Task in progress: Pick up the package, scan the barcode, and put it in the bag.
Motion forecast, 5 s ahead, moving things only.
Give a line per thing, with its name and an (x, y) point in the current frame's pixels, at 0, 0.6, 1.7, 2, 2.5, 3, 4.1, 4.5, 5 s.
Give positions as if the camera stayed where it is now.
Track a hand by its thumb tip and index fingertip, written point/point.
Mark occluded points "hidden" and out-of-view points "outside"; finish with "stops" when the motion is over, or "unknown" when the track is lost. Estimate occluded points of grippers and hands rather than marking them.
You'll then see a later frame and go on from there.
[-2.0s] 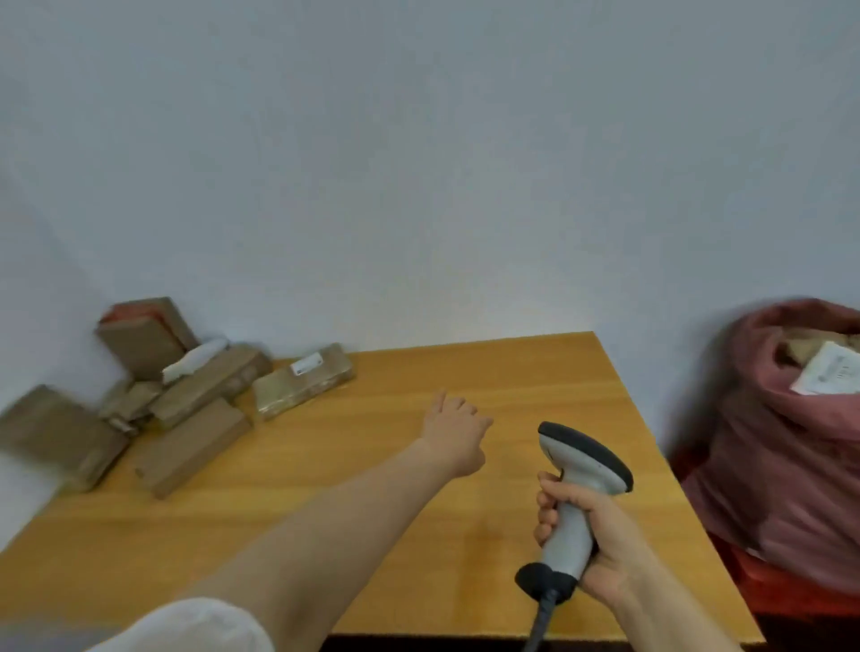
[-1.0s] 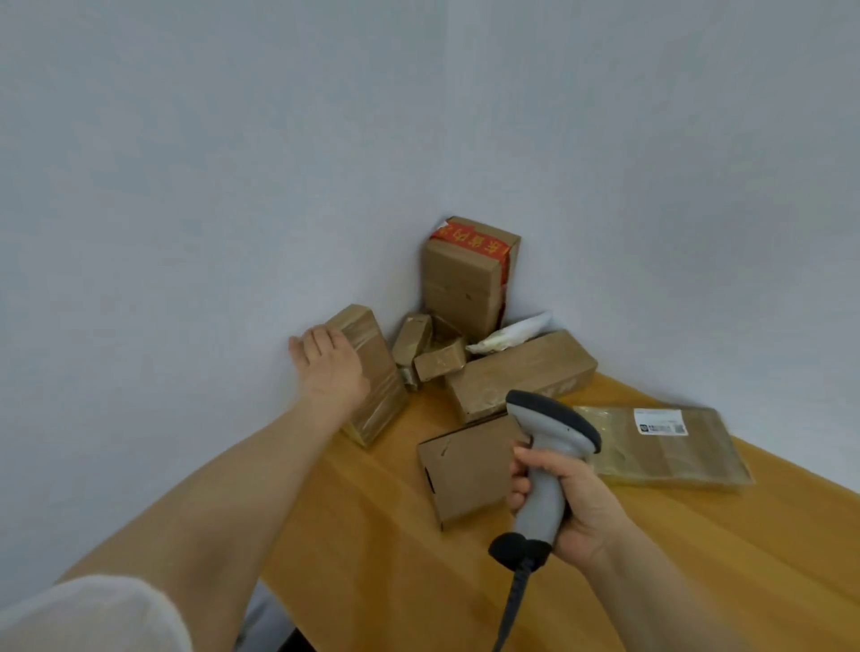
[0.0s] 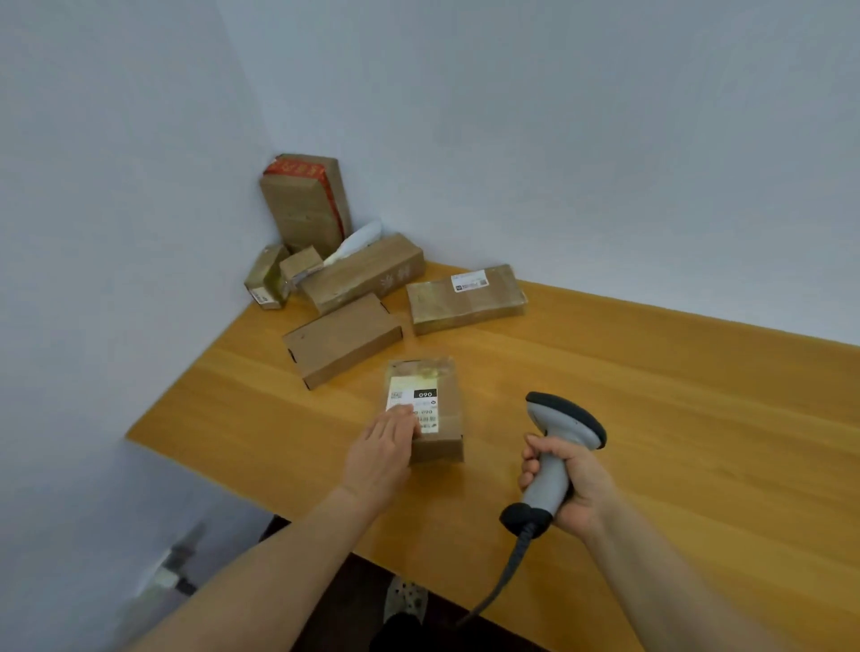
gray and black barcode scanner: (555, 458) (584, 476) (573, 414) (569, 400) (573, 400) (668, 451) outside outside outside
cardboard box with 060 label: (425, 410) (433, 431) (489, 362) (472, 335) (469, 338) (537, 365) outside outside outside
left hand: (411, 449)/(419, 423) (396, 444)/(473, 410) (478, 364)/(468, 339) (463, 338)/(451, 316) (462, 339)/(451, 317) (524, 357)/(515, 348) outside outside outside
right hand: (517, 445)/(523, 444) (546, 460)/(550, 460) (536, 402)/(539, 395) (518, 388)/(536, 392) (520, 390)/(538, 394) (614, 427)/(632, 424) outside outside outside

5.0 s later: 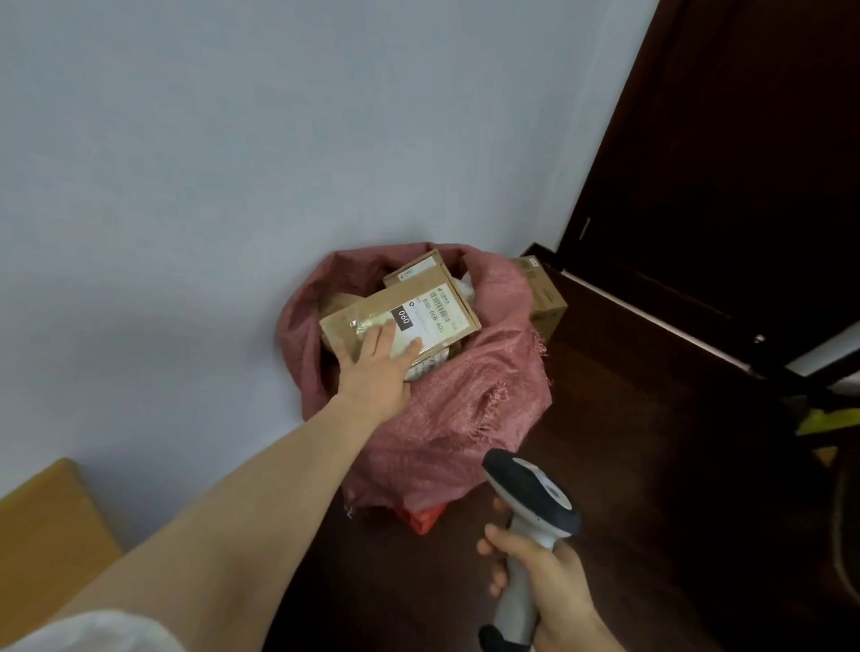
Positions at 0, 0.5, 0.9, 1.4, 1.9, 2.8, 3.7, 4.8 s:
gray and black barcode scanner: (527, 547) outside hidden hidden hidden hidden hidden hidden
left hand: (408, 383)/(416, 333) (317, 581)/(323, 489) outside unknown
right hand: (482, 539)/(486, 525) outside unknown

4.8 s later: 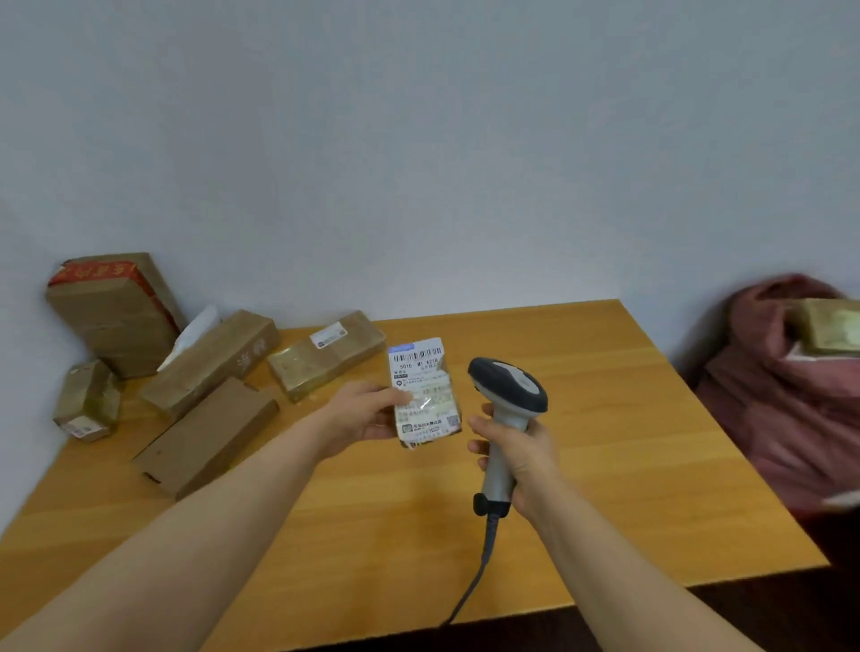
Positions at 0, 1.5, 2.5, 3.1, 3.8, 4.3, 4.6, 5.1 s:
gray and black barcode scanner: (505, 430) outside outside outside (485, 481) (316, 382) (289, 351) (255, 356)
small cardboard box with white and purple label: (423, 391) outside (818, 304) (802, 289) stops
left hand: (410, 400)/(413, 396) outside (841, 296)/(852, 275) (780, 406)/(762, 374) (334, 555)/(268, 526) (182, 447)/(157, 440) (147, 386)/(149, 393) (162, 359)/(168, 363)
right hand: (464, 421)/(477, 414) outside outside outside (451, 501)/(453, 493) (283, 390)/(289, 385) (259, 353)/(263, 349) (230, 356)/(233, 354)

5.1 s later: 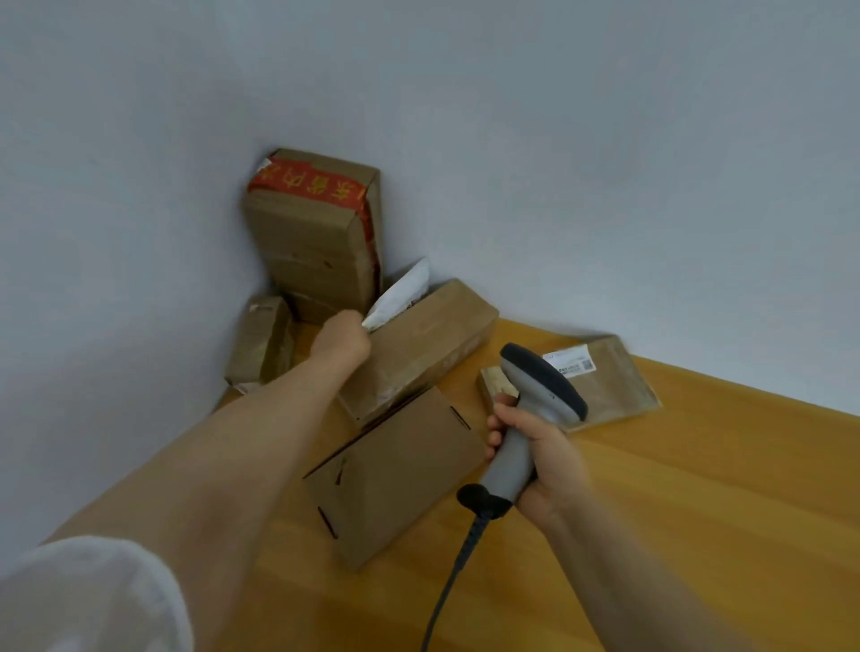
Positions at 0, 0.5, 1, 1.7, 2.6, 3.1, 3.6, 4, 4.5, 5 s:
gray and black barcode scanner: (525, 430) (608, 509) outside outside outside outside hidden hidden outside hidden
white plastic mailer: (398, 296) (432, 311) (728, 645) (659, 580) (633, 537) (800, 628) outside outside outside outside
left hand: (357, 327)/(359, 329) (388, 359)/(389, 347) outside outside/(685, 613) (692, 630)/(671, 582) outside unknown
right hand: (484, 411)/(486, 406) (556, 489)/(560, 487) outside outside outside outside unknown

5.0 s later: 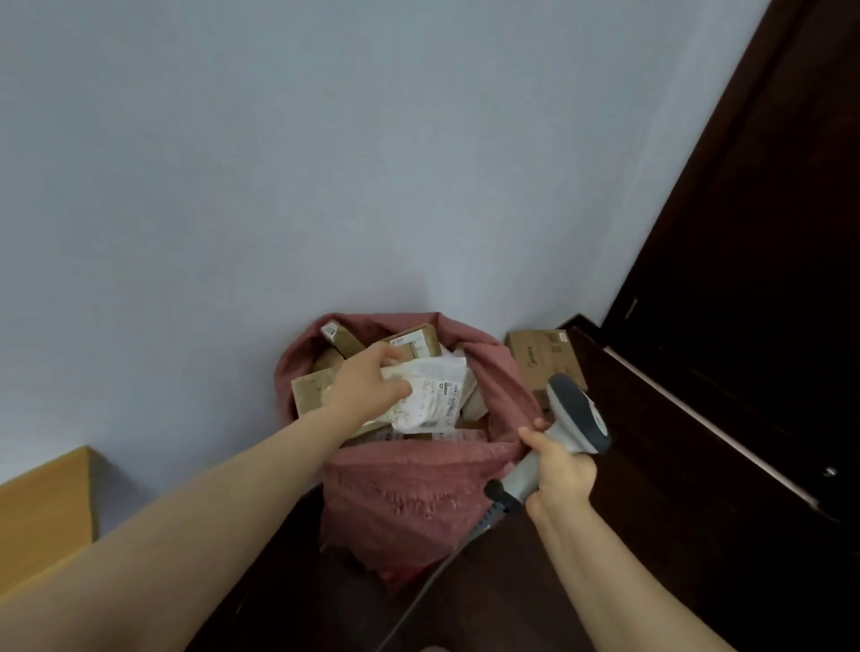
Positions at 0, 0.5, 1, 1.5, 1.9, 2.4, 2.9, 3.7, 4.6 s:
gray and black barcode scanner: (552, 444) (563, 445) (506, 554) outside hidden hidden outside outside outside
white plastic mailer: (423, 393) (472, 409) (460, 374) stops
left hand: (406, 386)/(406, 358) (456, 422)/(457, 386) (370, 517)/(375, 456) outside unknown
right hand: (512, 432)/(529, 426) (525, 434)/(542, 423) (459, 547)/(471, 537) outside unknown

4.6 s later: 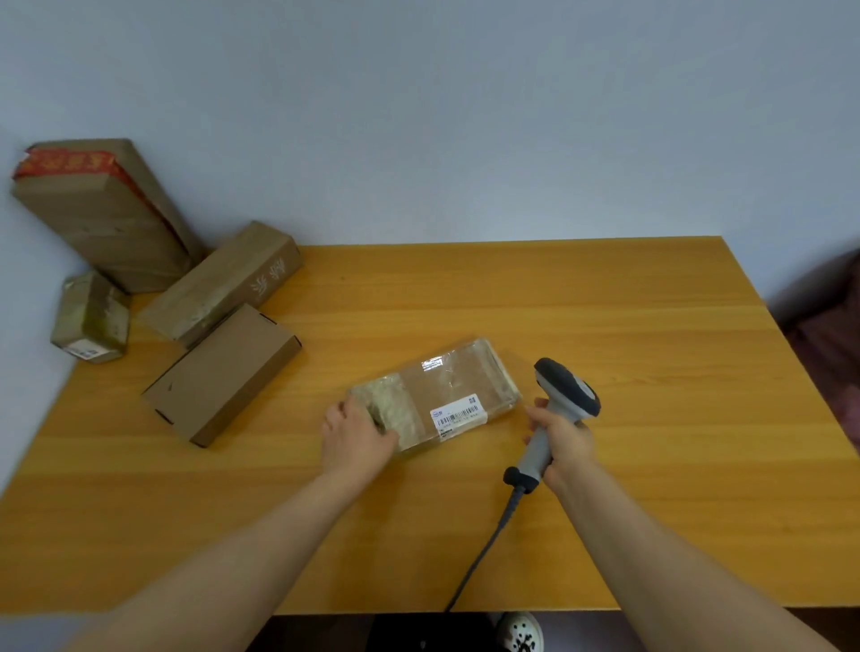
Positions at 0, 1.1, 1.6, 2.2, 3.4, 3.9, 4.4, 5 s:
gray and black barcode scanner: (554, 422) (682, 510) (741, 550) outside outside outside outside outside
flat tape-wrapped cardboard box: (433, 398) (497, 351) (521, 363) (722, 423) outside outside outside outside
pink woven sack: outside outside outside outside outside (842, 387) outside outside
left hand: (392, 428)/(356, 395) (456, 410)/(413, 361) (485, 430)/(442, 372) (685, 452)/(663, 427) outside outside outside outside
right hand: (523, 410)/(530, 408) (629, 511)/(650, 519) (682, 547)/(712, 561) outside outside outside outside outside

